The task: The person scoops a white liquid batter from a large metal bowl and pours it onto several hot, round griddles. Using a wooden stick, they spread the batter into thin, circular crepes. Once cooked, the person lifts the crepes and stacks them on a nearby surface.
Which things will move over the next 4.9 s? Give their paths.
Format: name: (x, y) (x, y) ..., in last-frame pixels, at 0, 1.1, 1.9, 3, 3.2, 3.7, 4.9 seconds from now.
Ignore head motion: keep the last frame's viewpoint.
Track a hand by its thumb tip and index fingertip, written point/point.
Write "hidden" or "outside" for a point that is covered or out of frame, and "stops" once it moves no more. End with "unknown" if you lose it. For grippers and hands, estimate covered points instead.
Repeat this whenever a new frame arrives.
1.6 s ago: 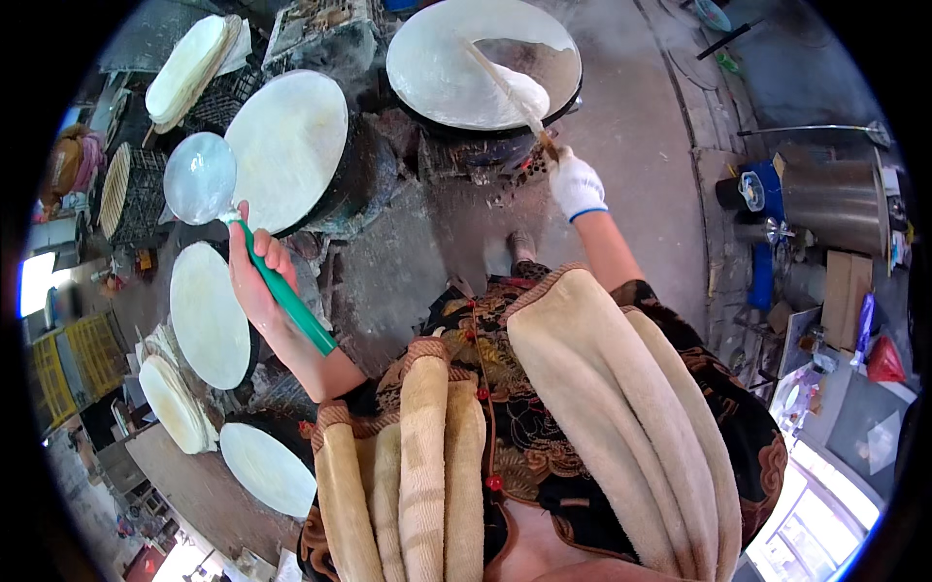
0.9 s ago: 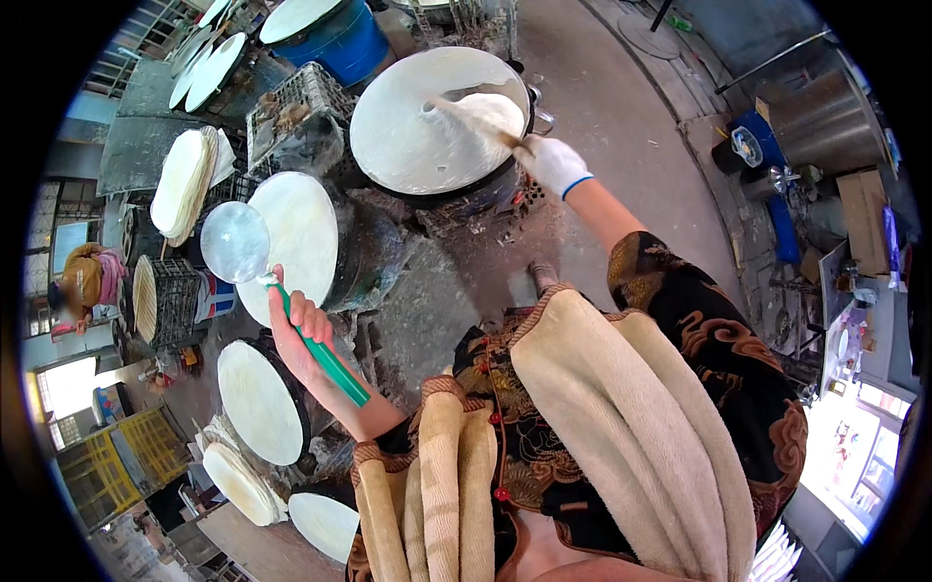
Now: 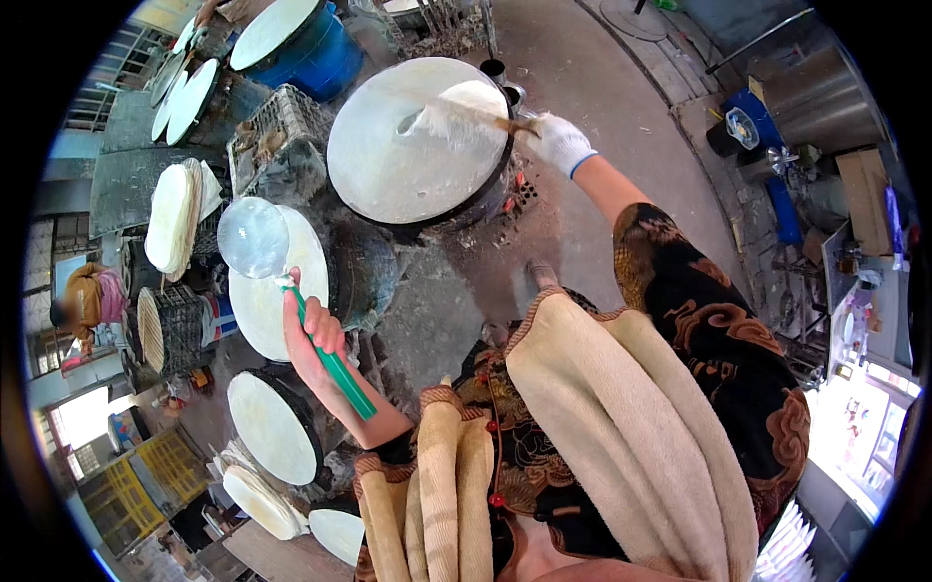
metal ladle with green handle: (277, 274) (370, 243) (385, 165) (285, 213) (296, 260) (347, 306) (497, 544)
wooden spreading stick: (473, 113) (485, 139) (463, 159) (508, 214) (516, 221) (527, 225) (515, 568)
left hand: (284, 298)/(291, 270) (370, 254)/(382, 245) (390, 164)/(397, 174) (292, 226)/(304, 211) (295, 265)/(303, 254) (347, 310)/(356, 302) (501, 537)/(496, 531)
right hand: (524, 137)/(525, 130) (500, 177)/(500, 172) (488, 205)/(485, 193) (556, 263)/(549, 245) (589, 280)/(582, 251) (603, 288)/(598, 261) (514, 534)/(504, 533)

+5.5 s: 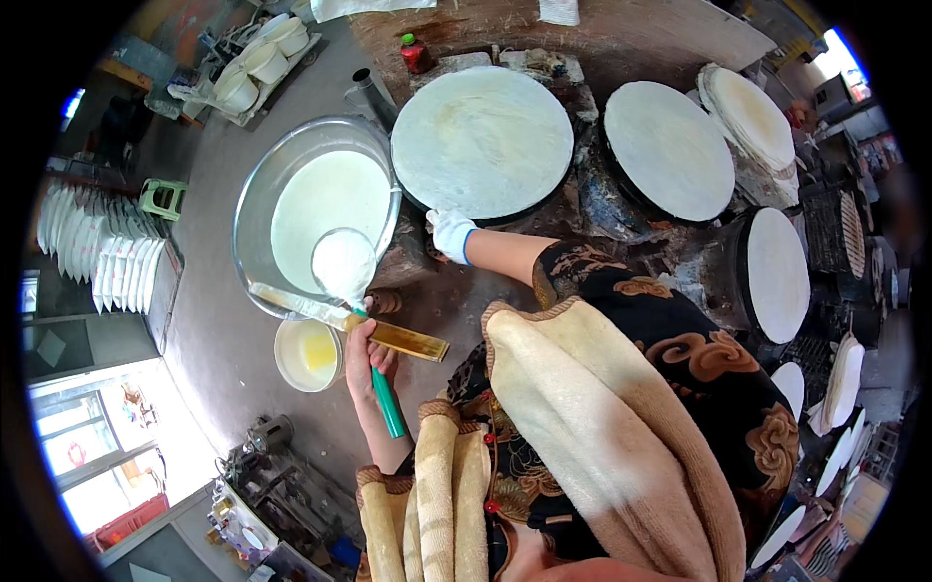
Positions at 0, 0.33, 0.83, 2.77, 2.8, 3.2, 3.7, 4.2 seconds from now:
metal ladle with green handle: (355, 301) (360, 314) (369, 325) (541, 133) (549, 130) (573, 119) (542, 126) (532, 122)
wooden spreading stick: (347, 320) (359, 333) (369, 343) (532, 144) (541, 140) (565, 126) (537, 142) (556, 105)
thin round crepe: (482, 141) (482, 141) (478, 145) (759, 107) (756, 111) stops
left hand: (369, 320)/(370, 299) (369, 332)/(369, 310) (378, 338)/(379, 320) (538, 147)/(546, 145) (543, 143)/(551, 145) (571, 129)/(574, 138) (552, 143)/(548, 138) (540, 121)/(536, 137)
right hand: (437, 235)/(434, 230) (503, 238)/(503, 234) (546, 182)/(548, 180) (792, 144)/(790, 146) (785, 149)/(782, 150) (772, 156)/(771, 161) (750, 156)/(744, 160) (567, 170)/(565, 159)

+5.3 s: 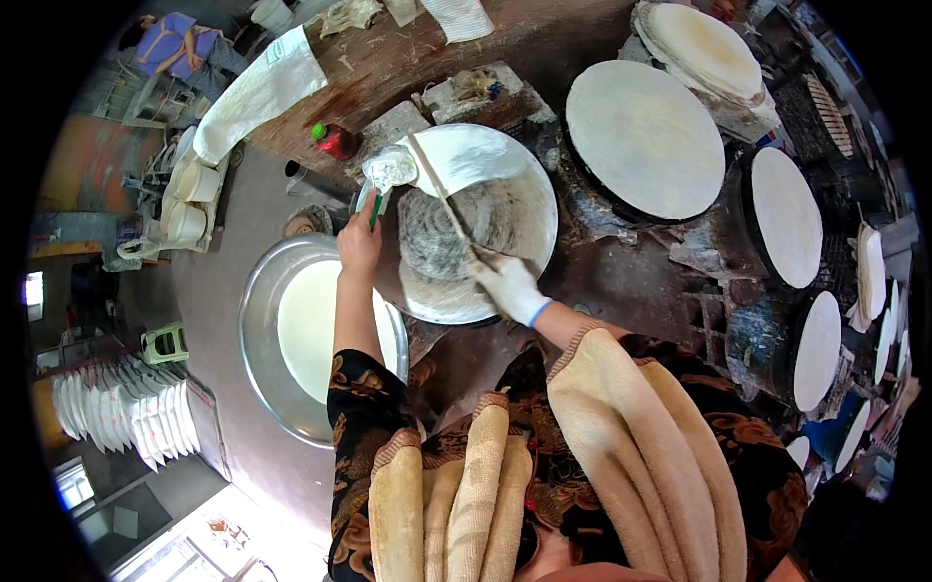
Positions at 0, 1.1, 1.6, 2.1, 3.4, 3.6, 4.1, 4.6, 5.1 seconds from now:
metal ladle with green handle: (382, 188) (373, 247) (383, 284) (410, 321) (390, 459) (402, 489) (383, 484) (358, 477) (346, 474)
wooden spreading stick: (444, 201) (433, 212) (456, 194) (426, 178) (483, 221) (416, 234) (543, 222) (444, 282) (476, 237)
left hand: (376, 221)/(373, 188) (379, 285)/(361, 256) (399, 316)/(374, 294) (437, 344)/(404, 334) (413, 444)/(405, 442) (409, 481)/(412, 477) (380, 487)/(382, 473) (361, 484)/(359, 469) (350, 480)/(349, 466)
right hand: (476, 268)/(475, 258) (502, 255)/(503, 253) (510, 200)/(508, 196) (493, 174)/(494, 176) (529, 137)/(516, 137) (472, 162)/(472, 157) (642, 197)/(629, 188) (498, 338)/(497, 324) (522, 293)/(524, 287)

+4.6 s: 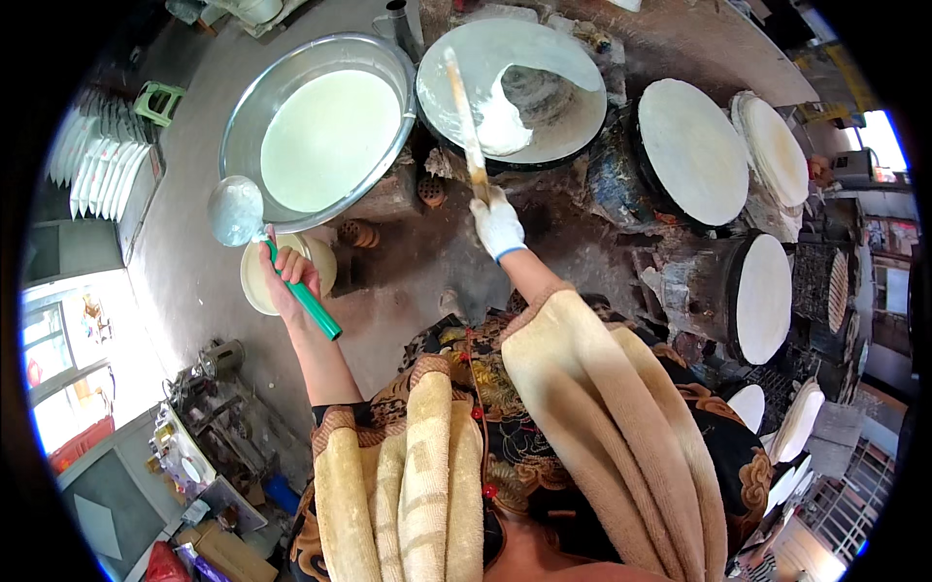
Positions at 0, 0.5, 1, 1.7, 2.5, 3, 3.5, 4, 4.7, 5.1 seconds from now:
metal ladle with green handle: (261, 237) (253, 224) (277, 187) (312, 165) (339, 147) (350, 140) (392, 163) (433, 135) (466, 92) (467, 101)
wooden spreading stick: (467, 127) (523, 106) (546, 105) (539, 100) (583, 95) (585, 76) (581, 99) (582, 81) (518, 94) (513, 91)
left hand: (258, 246)/(268, 229) (251, 233)/(262, 217) (274, 198)/(287, 180) (311, 177)/(328, 158) (333, 162)/(351, 144) (339, 162)/(358, 142) (386, 172)/(403, 165) (429, 140)/(438, 142) (478, 96)/(477, 105) (448, 89)/(459, 90)
right hand: (477, 202)/(482, 194) (526, 173)/(528, 176) (577, 167)/(582, 169) (578, 156)/(583, 158) (613, 158)/(618, 162) (592, 134)/(601, 130) (579, 136)/(569, 133) (585, 126)/(583, 120) (541, 157)/(534, 154) (543, 159)/(534, 153)

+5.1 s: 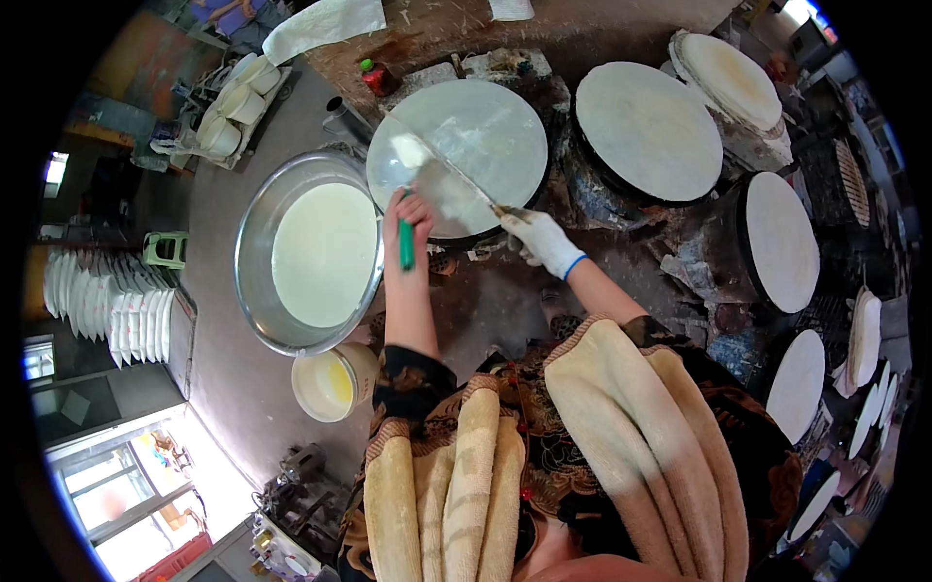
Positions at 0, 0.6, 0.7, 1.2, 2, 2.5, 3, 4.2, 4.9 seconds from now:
metal ladle with green handle: (417, 194) (234, 274) (259, 296) (343, 309) (344, 394) (349, 293) (392, 208) (505, 208) (519, 218)
wooden spreading stick: (450, 166) (558, 170) (548, 138) (548, 142) (348, 414) (351, 321) (381, 234) (493, 236) (505, 244)
left hand: (396, 189)/(405, 188) (260, 278)/(241, 276) (272, 292)/(277, 295) (344, 311)/(355, 303) (352, 399)/(354, 400) (361, 305)/(359, 289) (396, 229)/(396, 234) (510, 235)/(516, 217) (519, 235)/(530, 249)
right hand: (503, 218)/(496, 213) (576, 214)/(574, 206) (591, 202)/(592, 185) (582, 220)/(588, 198) (444, 235)/(441, 229) (568, 173)/(565, 175) (579, 174)/(578, 173) (718, 222)/(715, 222) (763, 288)/(760, 287)

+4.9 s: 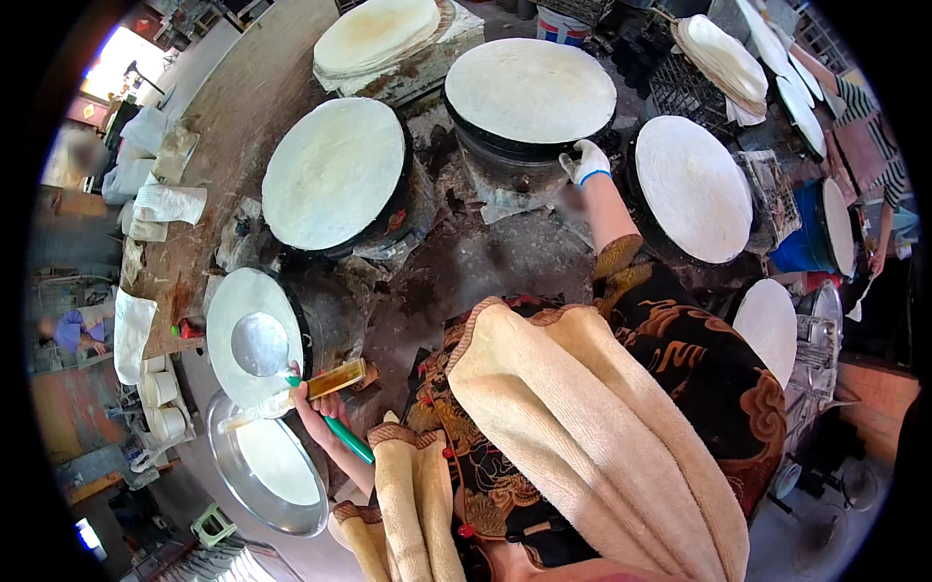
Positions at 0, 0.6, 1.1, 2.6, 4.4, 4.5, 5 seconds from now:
metal ladle with green handle: (285, 374) (286, 366) (281, 343) (296, 362) (301, 386) (305, 393) (302, 372)
wooden spreading stick: (294, 397) (294, 388) (288, 367) (305, 383) (311, 406) (314, 412) (309, 392)
left hand: (296, 383)/(312, 381) (298, 373)/(303, 377) (294, 351)/(299, 346) (307, 373)/(304, 354) (314, 393)/(316, 382) (313, 399)/(313, 382) (312, 378)/(309, 360)
right hand: (577, 143)/(575, 145) (581, 153)/(579, 154) (568, 225)/(565, 225) (520, 263)/(527, 262) (545, 169)/(541, 171) (572, 162)/(572, 158) (578, 145)/(576, 149)

